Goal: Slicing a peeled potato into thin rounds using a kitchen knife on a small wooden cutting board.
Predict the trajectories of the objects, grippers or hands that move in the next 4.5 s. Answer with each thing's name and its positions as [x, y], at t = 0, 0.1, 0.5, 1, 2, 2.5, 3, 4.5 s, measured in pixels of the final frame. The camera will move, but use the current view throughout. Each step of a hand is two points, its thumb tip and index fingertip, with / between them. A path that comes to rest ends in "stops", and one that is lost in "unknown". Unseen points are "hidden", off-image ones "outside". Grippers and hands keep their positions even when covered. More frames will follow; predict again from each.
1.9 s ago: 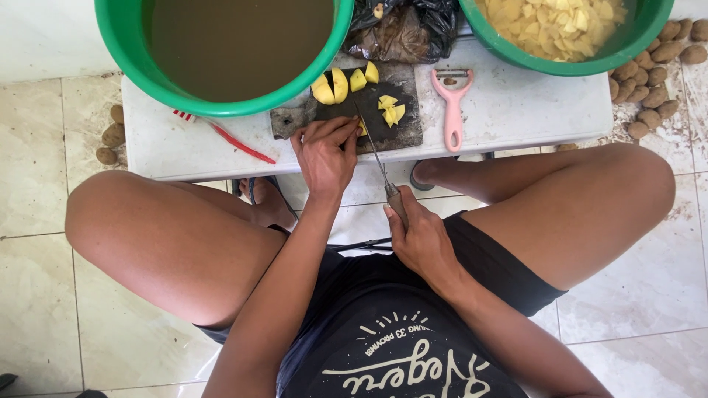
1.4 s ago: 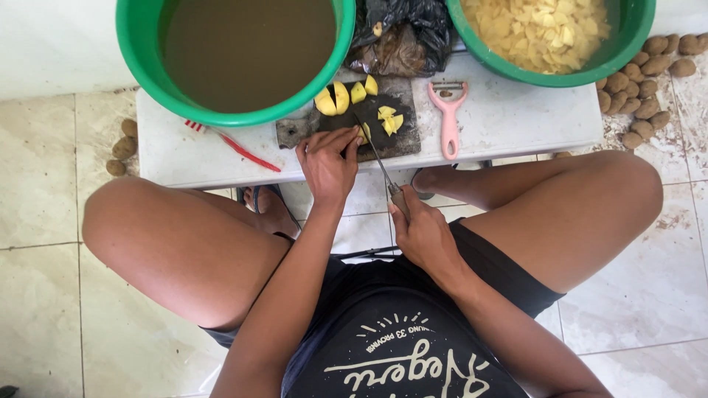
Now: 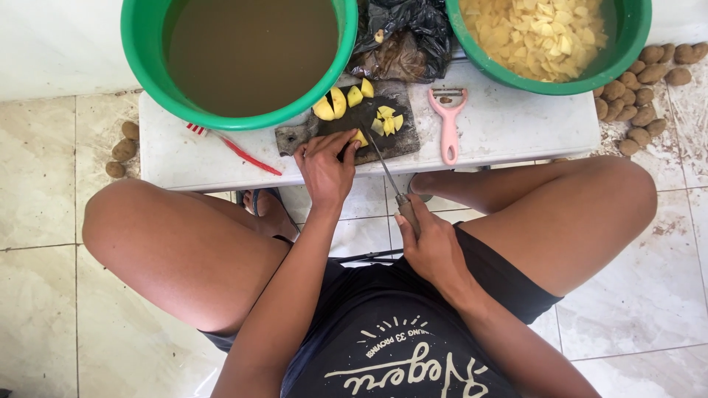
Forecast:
kitchen knife: [393, 184] [390, 186] [384, 183] [381, 177] [401, 171] [405, 174] [382, 182] [405, 173]
left hand: [356, 142]/[355, 132] [356, 142]/[355, 133] [355, 142]/[356, 134] [356, 141]/[355, 134] [377, 141]/[374, 131] [347, 139]/[345, 122] [350, 138]/[352, 136] [370, 136]/[379, 123]
right hand: [399, 217]/[409, 196] [397, 219]/[405, 198] [391, 219]/[400, 198] [387, 206]/[396, 188] [410, 207]/[417, 182] [407, 207]/[418, 184] [386, 215]/[395, 193] [415, 207]/[420, 181]

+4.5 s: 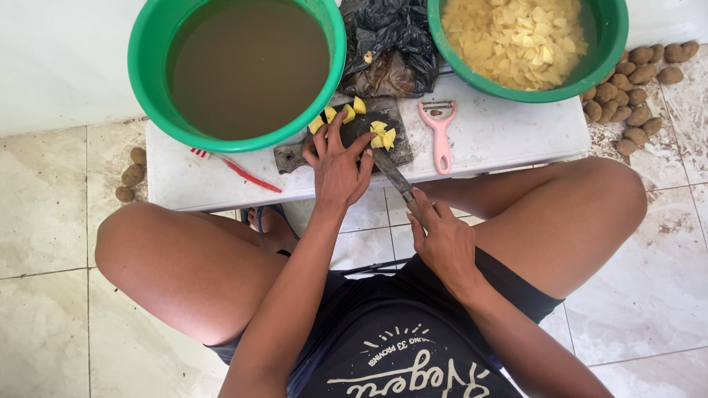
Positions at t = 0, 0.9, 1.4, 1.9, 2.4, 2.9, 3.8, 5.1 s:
kitchen knife: [399, 184] [378, 188] [375, 193] [385, 192] [377, 193] [375, 193] [378, 194] [396, 187]
left hand: [365, 150]/[372, 137] [344, 154]/[344, 150] [343, 156]/[344, 153] [345, 155]/[344, 151] [344, 158]/[344, 155] [343, 161]/[344, 156] [343, 157]/[344, 152] [380, 154]/[374, 144]
right hand: [411, 216]/[415, 191] [389, 224]/[395, 201] [383, 227]/[390, 205] [395, 224]/[402, 205] [387, 228]/[393, 205] [383, 226]/[389, 203] [385, 221]/[394, 203] [403, 213]/[406, 188]

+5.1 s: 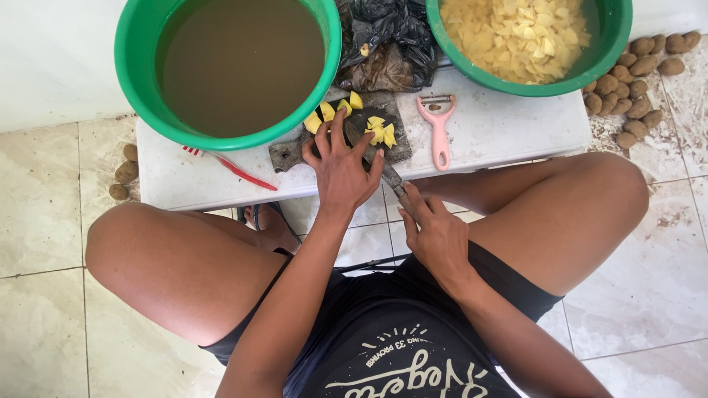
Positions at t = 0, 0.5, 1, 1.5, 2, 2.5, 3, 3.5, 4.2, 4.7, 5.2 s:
kitchen knife: [395, 184] [391, 188] [386, 189] [380, 192] [380, 191] [381, 190] [377, 188] [391, 184] [393, 184] [380, 191] [380, 188]
left hand: [378, 150]/[372, 139] [344, 157]/[338, 146] [344, 154]/[340, 150] [340, 151]/[339, 149] [342, 148]/[342, 147] [345, 151]/[345, 147] [343, 149]/[344, 145] [342, 152]/[343, 140] [337, 149]/[335, 139] [339, 149]/[339, 149] [340, 148]/[340, 148]
right hand: [402, 210]/[405, 185] [400, 225]/[410, 203] [397, 223]/[404, 202] [390, 225]/[397, 203] [390, 222]/[397, 202] [390, 222]/[400, 202] [388, 220]/[399, 201] [403, 219]/[409, 195] [402, 220]/[409, 195] [391, 225]/[396, 202] [392, 219]/[401, 200]

